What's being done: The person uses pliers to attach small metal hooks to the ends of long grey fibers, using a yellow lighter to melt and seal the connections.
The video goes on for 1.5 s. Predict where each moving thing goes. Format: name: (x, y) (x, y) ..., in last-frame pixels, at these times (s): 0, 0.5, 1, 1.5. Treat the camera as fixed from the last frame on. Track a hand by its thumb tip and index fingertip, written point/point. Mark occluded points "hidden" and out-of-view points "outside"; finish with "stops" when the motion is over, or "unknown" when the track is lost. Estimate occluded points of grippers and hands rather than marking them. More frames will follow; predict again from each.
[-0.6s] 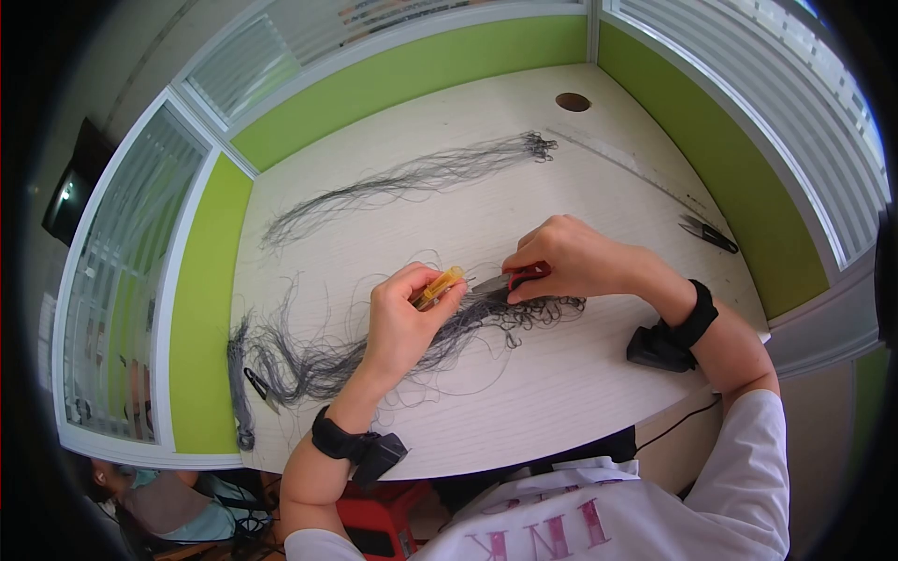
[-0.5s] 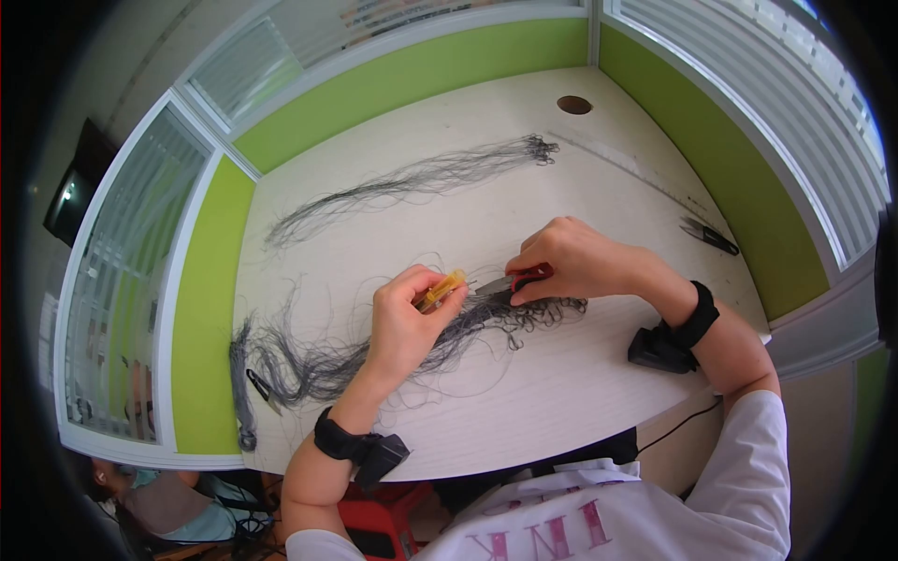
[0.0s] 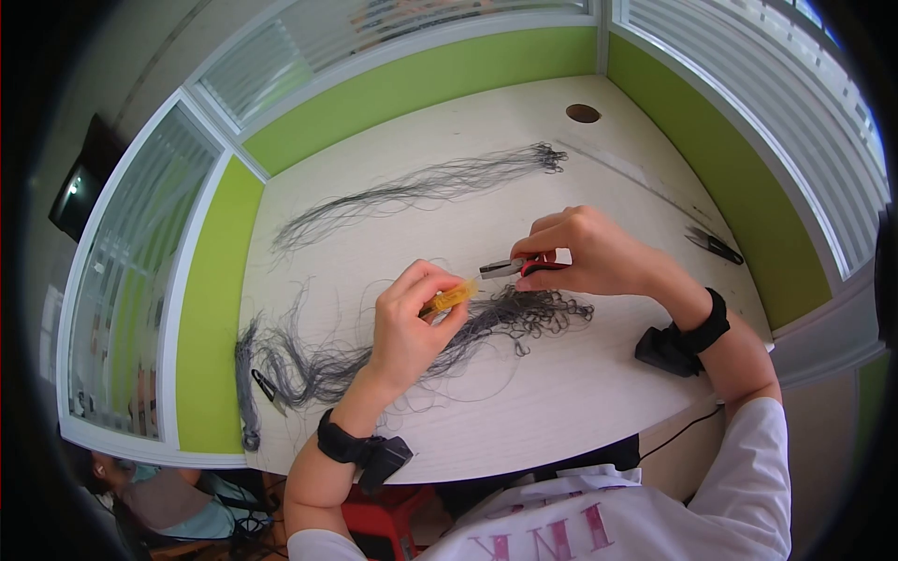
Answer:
yellow lighter: (449, 297) (438, 303) (441, 319) (445, 318)
red-handled pliers: (525, 264) (569, 251) (527, 301) (526, 301)
left hand: (465, 296)/(459, 288) (452, 305)/(458, 292) (464, 316)/(468, 306) (463, 316)/(471, 304)
right hand: (522, 282)/(523, 262) (576, 279)/(576, 257) (524, 322)/(530, 319) (522, 325)/(530, 320)

